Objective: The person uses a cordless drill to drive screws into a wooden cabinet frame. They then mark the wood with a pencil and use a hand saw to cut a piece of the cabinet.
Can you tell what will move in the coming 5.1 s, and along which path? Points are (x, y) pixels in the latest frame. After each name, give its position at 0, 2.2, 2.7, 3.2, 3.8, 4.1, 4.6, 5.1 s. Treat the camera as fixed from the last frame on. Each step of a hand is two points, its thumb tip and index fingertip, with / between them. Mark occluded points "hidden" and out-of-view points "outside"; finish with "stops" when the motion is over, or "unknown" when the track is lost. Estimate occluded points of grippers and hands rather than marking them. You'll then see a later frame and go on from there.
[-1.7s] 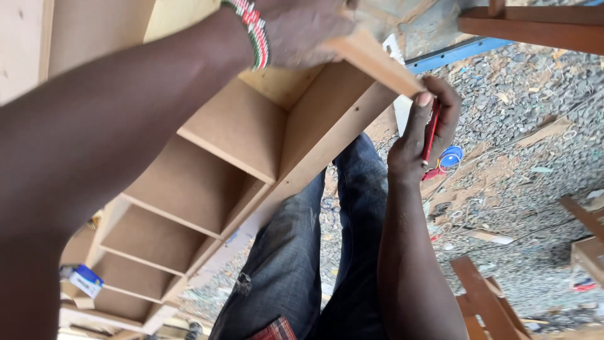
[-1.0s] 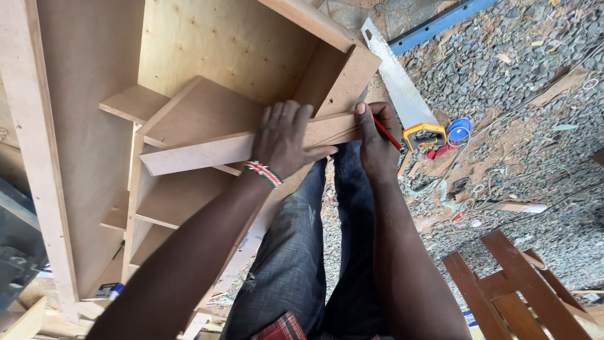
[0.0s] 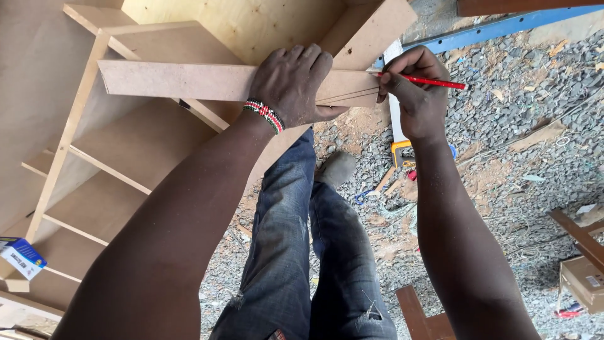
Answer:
wooden strip: (238, 82) hidden hidden (242, 82) (252, 126) (265, 125) (242, 105) (253, 149)
red pencil: (420, 80) (411, 97) (410, 96) (400, 138) (407, 65) hidden hidden hidden
hand saw with orange and grey handle: (396, 111) (396, 111) (396, 111) (396, 111) (396, 111) (396, 111) (441, 131) (517, 279)
right hand: (381, 78)/(391, 77) (374, 97)/(381, 94) (369, 96)/(380, 95) (370, 133)/(377, 132) (393, 71)/(390, 86) (410, 128)/(409, 136) (378, 187)/(379, 169) (420, 339)/(458, 309)

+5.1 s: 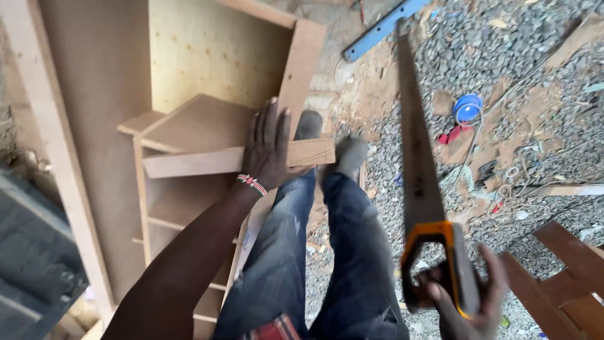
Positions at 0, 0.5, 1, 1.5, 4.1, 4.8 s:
wooden strip: (238, 160) (232, 161) (229, 166) (227, 162) (228, 156) (226, 149)
hand saw with orange and grey handle: (423, 184) (367, 229) (323, 232) (300, 237) (291, 234) (292, 212)
left hand: (318, 164)/(288, 111) (311, 166)/(292, 156) (308, 165)/(292, 155) (291, 165)/(284, 160) (300, 159)/(282, 161) (299, 154)/(283, 155)
right hand: (432, 283)/(475, 246) (382, 325)/(401, 278) (329, 319)/(349, 275) (289, 312)/(318, 280) (263, 296)/(299, 255) (269, 269)/(304, 233)

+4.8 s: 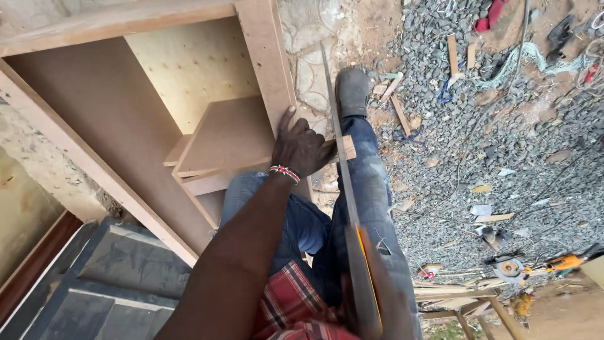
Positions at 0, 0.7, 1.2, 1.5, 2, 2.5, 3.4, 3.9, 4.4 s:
hand saw with orange and grey handle: (349, 198) (326, 106) (347, 170) (343, 145) (329, 112) (329, 114) (340, 170) (332, 111) (370, 207)
left hand: (332, 140)/(317, 147) (331, 144)/(315, 147) (332, 142)/(315, 146) (332, 140)/(316, 143) (319, 142)/(312, 146) (325, 150)/(316, 149) (324, 144)/(314, 148) (322, 150)/(318, 153) (334, 132)/(316, 139)
right hand: (346, 277)/(367, 230) (333, 190)/(351, 143) (338, 251)/(359, 197) (347, 218)/(354, 169) (327, 192)/(342, 147) (328, 179)/(342, 137) (339, 184)/(355, 135) (335, 210)/(346, 158) (345, 215)/(357, 167)

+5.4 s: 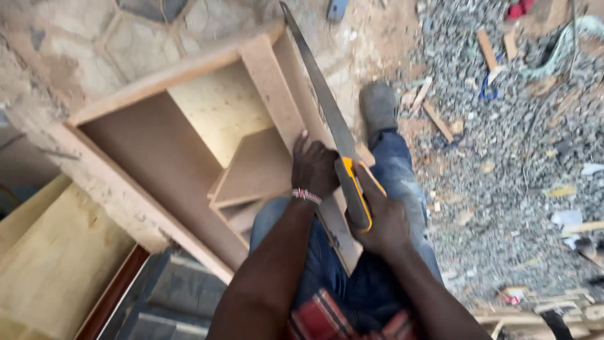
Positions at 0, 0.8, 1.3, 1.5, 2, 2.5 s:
wooden strip: (293, 189) (282, 189) (285, 184) (281, 186) (280, 192) (285, 198)
hand saw with orange and grey handle: (334, 121) (321, 130) (373, 225) (335, 117) (473, 117) (571, 0)
left hand: (337, 160)/(331, 164) (331, 147)/(324, 154) (336, 147)/(324, 152) (334, 155)/(322, 162) (333, 153)/(321, 163) (341, 150)/(330, 157)
right hand: (351, 218)/(352, 170) (340, 202)/(344, 160) (372, 329)/(390, 267) (344, 185)/(353, 145) (475, 153)/(483, 127) (566, 36)/outside

